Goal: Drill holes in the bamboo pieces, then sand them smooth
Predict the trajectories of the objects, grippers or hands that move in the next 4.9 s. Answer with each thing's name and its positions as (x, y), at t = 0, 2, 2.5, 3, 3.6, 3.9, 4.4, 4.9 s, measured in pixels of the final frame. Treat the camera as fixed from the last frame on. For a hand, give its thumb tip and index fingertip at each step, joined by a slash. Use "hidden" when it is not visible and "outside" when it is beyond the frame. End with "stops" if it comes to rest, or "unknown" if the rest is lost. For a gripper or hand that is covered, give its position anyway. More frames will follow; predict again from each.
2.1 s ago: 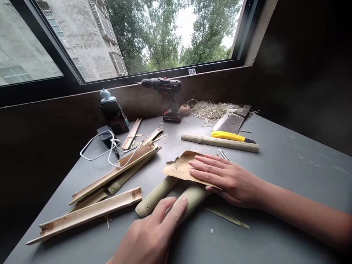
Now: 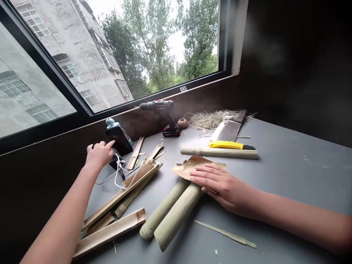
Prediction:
torn tan sandpaper sheet: (197, 169) (186, 173) (188, 180) (189, 201) (189, 196) (185, 224) (187, 213) (194, 176)
bamboo tube with slanted cut end: (181, 210) (199, 211) hidden hidden (207, 222) (209, 225) (210, 225) (210, 216)
left hand: (112, 145)/(113, 141) outside unknown
right hand: (204, 188)/(189, 180) (198, 192)/(187, 188) (199, 193)/(189, 192) (203, 223)/(190, 216) (206, 218)/(193, 215) (207, 235)/(191, 229) (206, 234)/(191, 227) (207, 197)/(195, 196)

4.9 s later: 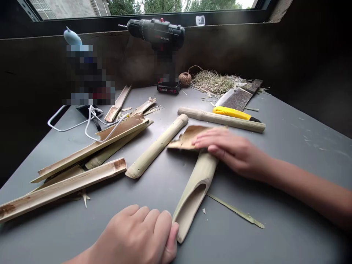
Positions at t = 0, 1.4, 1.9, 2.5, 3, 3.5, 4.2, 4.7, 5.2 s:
torn tan sandpaper sheet: (195, 138) (175, 186) (197, 140) (180, 181) (180, 167) (201, 130) (203, 133) (186, 152) (205, 130)
bamboo tube with slanted cut end: (200, 180) hidden (198, 176) (196, 184) (194, 179) (199, 169) (184, 174) (179, 180) (182, 166)
right hand: (208, 162)/(192, 159) (203, 213)/(182, 197) (206, 166)/(191, 158) (205, 195)/(181, 184) (204, 186)/(182, 180) (215, 153)/(195, 144) (206, 157)/(188, 147) (206, 169)/(187, 159) (208, 163)/(189, 153)

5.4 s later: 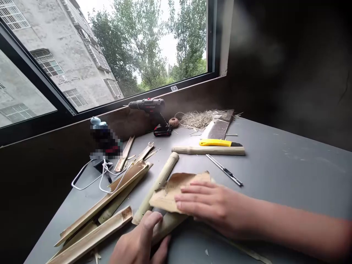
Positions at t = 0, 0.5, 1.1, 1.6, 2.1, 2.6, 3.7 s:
torn tan sandpaper sheet: (179, 192) (196, 159) (189, 174) (185, 171) (186, 171) (181, 192) (192, 164)
bamboo tube with slanted cut end: (176, 216) (180, 199) (177, 205) (183, 208) (183, 207) (182, 217) (144, 181)
left hand: (164, 237)/(163, 217) (165, 232)/(163, 210) (167, 236)/(161, 211) (167, 240)/(169, 218) (166, 238)/(169, 229) (166, 238)/(168, 237) (131, 197)/(128, 191)
right hand: (197, 208)/(179, 200) (201, 183)/(184, 174) (196, 191)/(181, 180) (197, 192)/(180, 187) (196, 195)/(178, 192) (195, 215)/(172, 210) (200, 167)/(189, 163)

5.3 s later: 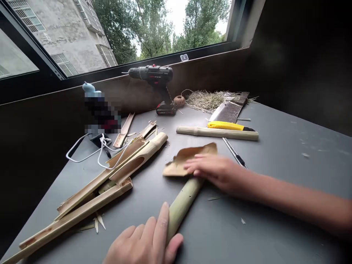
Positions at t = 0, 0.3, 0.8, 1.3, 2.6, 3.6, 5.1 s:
torn tan sandpaper sheet: (190, 161) (192, 148) (175, 176) (186, 158) (188, 152) (167, 192) (184, 164)
split bamboo piece with drilled holes: (185, 198) (188, 196) (183, 198) (181, 194) (182, 186) (182, 197) hidden
left hand: (175, 236)/(169, 211) (164, 207)/(168, 202) (172, 211)/(170, 217) (169, 208)/(171, 217) (160, 225)/(167, 210) (173, 237)/(173, 226) unknown
right hand: (194, 177)/(186, 180) (201, 156)/(189, 154) (191, 193)/(174, 188) (193, 173)/(180, 172) (201, 162)/(186, 158) (189, 205)/(170, 202) (194, 178)/(180, 177)

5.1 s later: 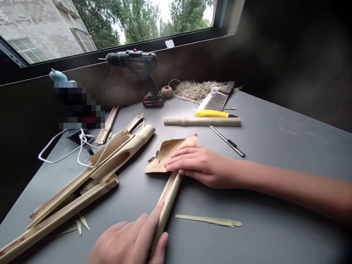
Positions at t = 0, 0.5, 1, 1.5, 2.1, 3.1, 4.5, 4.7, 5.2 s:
torn tan sandpaper sheet: (172, 155) (176, 145) (178, 141) (177, 143) (169, 156) (175, 148) (173, 149) (167, 172) (167, 162)
split bamboo piece with drilled holes: hidden (170, 172) (172, 165) (171, 169) (169, 182) (170, 182) (176, 184) (176, 184) (173, 183)
right hand: (181, 168)/(167, 168) (184, 161)/(170, 158) (185, 155)/(172, 153) (183, 161)/(170, 158) (186, 174)/(166, 169) (187, 161)/(170, 155) (189, 168)/(170, 167) (185, 172)/(169, 167) (184, 174)/(168, 169)

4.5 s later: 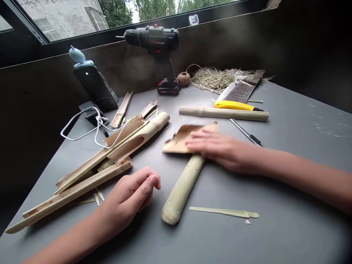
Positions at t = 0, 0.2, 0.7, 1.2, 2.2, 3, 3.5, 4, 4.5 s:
torn tan sandpaper sheet: (190, 139) (181, 161) (182, 152) (198, 126) (229, 94) (173, 163) (182, 146) (189, 126) (188, 133)
bamboo tube with slanted cut end: (141, 136) (141, 136) (141, 136) (141, 136) (159, 147) (173, 163) (173, 163) (186, 152) (184, 155)
split bamboo piece with drilled holes: (190, 175) (190, 175) (187, 172) (191, 164) (208, 175) stops
left hand: (155, 178)/(156, 193) (159, 190)/(170, 187) (169, 211)/(185, 198) (168, 212)/(186, 199) (165, 134)/(156, 135) (87, 87)/(92, 89) (90, 96)/(97, 95) (180, 169)/(174, 151) (179, 171)/(170, 154)
right hand: (205, 160)/(185, 157) (200, 164)/(183, 156) (199, 165)/(183, 158) (202, 156)/(180, 155) (238, 106)/(225, 95) (189, 172)/(170, 170) (200, 164)/(179, 161) (198, 141)/(180, 140) (190, 141)/(177, 141)

